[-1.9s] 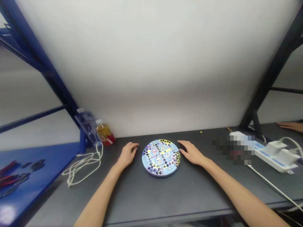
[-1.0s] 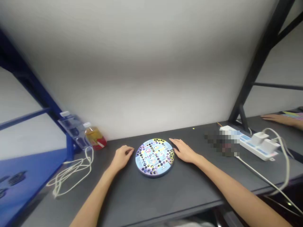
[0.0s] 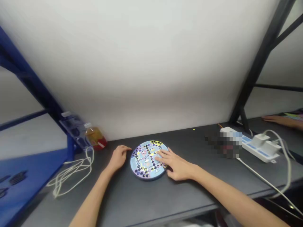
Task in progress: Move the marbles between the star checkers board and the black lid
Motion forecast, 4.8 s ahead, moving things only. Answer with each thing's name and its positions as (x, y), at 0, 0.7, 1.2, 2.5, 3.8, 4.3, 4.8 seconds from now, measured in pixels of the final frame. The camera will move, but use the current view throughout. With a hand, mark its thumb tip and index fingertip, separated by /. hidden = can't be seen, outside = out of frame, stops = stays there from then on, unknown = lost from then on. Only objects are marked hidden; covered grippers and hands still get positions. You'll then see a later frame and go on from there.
round black lid with printed game top: (150, 160) (150, 160) (159, 137) (176, 153) stops
star checkers board: hidden hidden (150, 160) (137, 162) stops
left hand: (127, 151)/(132, 150) (129, 153)/(135, 152) (132, 150)/(135, 147) (123, 152)/(122, 155) (129, 149)/(131, 148) stops
right hand: (170, 171)/(155, 158) (162, 180)/(155, 159) (174, 141)/(169, 140) (180, 141)/(181, 139) (161, 138)/(160, 141) (153, 157)/(155, 156) unknown

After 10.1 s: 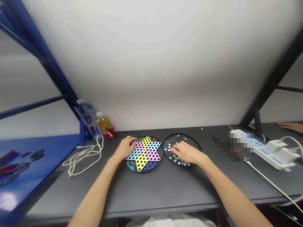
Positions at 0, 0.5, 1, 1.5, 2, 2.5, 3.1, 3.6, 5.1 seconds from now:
right hand: (171, 150)/(177, 156) (172, 145)/(176, 150) (160, 143)/(156, 146) (159, 146)/(158, 146) (160, 137)/(159, 137) (157, 147)/(156, 146) (155, 141)/(156, 141) (157, 145)/(155, 144) (154, 141)/(156, 144)

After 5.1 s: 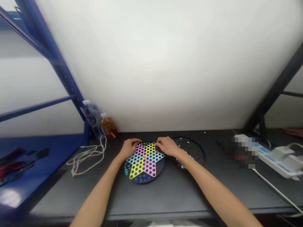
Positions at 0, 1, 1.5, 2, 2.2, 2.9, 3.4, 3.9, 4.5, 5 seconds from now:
star checkers board: (144, 161) (144, 161) (144, 161) (144, 161) (144, 161) (144, 161) (138, 166) (141, 170) stops
handful of red marbles: hidden hidden (177, 139) (179, 146) (180, 149) (183, 162) hidden hidden hidden hidden
handful of green marbles: hidden hidden (147, 143) (147, 143) (147, 143) (147, 143) (147, 143) (147, 143) (157, 144) (168, 145)
left hand: (138, 142)/(142, 141) (138, 143)/(142, 141) (138, 142)/(142, 141) (138, 143)/(142, 142) (137, 142)/(142, 141) (132, 150)/(134, 148) (147, 144)/(150, 145) (151, 146)/(154, 147) (144, 142)/(145, 142) (142, 138)/(144, 140)
right hand: (157, 143)/(159, 147) (157, 145)/(158, 147) (173, 131)/(171, 134) (172, 142)/(177, 149) (172, 144)/(175, 151) (175, 141)/(177, 148) (166, 150)/(166, 151) (161, 158)/(161, 158) (161, 158)/(161, 159) (166, 139)/(164, 141)

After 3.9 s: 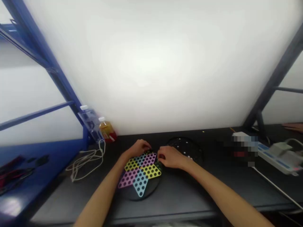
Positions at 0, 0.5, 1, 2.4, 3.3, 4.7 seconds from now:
handful of green marbles: (158, 163) (162, 154) (165, 146) hidden hidden hidden
left hand: (150, 148)/(153, 149) (142, 144)/(144, 144) (141, 140)/(143, 142) (142, 141)/(143, 143) (143, 144)/(143, 143) (143, 144)/(143, 143)
right hand: (160, 159)/(160, 160) (160, 160)/(159, 160) (163, 141)/(162, 142) (159, 156)/(159, 155) (155, 163)/(157, 164) (159, 148)/(159, 152)

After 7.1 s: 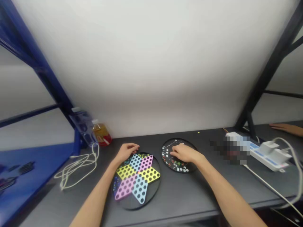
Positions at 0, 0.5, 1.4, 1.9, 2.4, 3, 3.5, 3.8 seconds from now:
star checkers board: (138, 178) (138, 178) (135, 177) (133, 183) (137, 185) stops
left hand: (138, 147)/(139, 147) (133, 147)/(134, 147) (133, 154)/(136, 153) (146, 155)/(148, 155) (144, 153)/(145, 153) (132, 145)/(133, 148) stops
right hand: (171, 153)/(176, 156) (172, 153)/(176, 157) (173, 148)/(177, 152) (157, 165)/(156, 164) (160, 172)/(159, 172) (156, 152)/(157, 155) (158, 166)/(157, 165) (157, 158)/(157, 157)

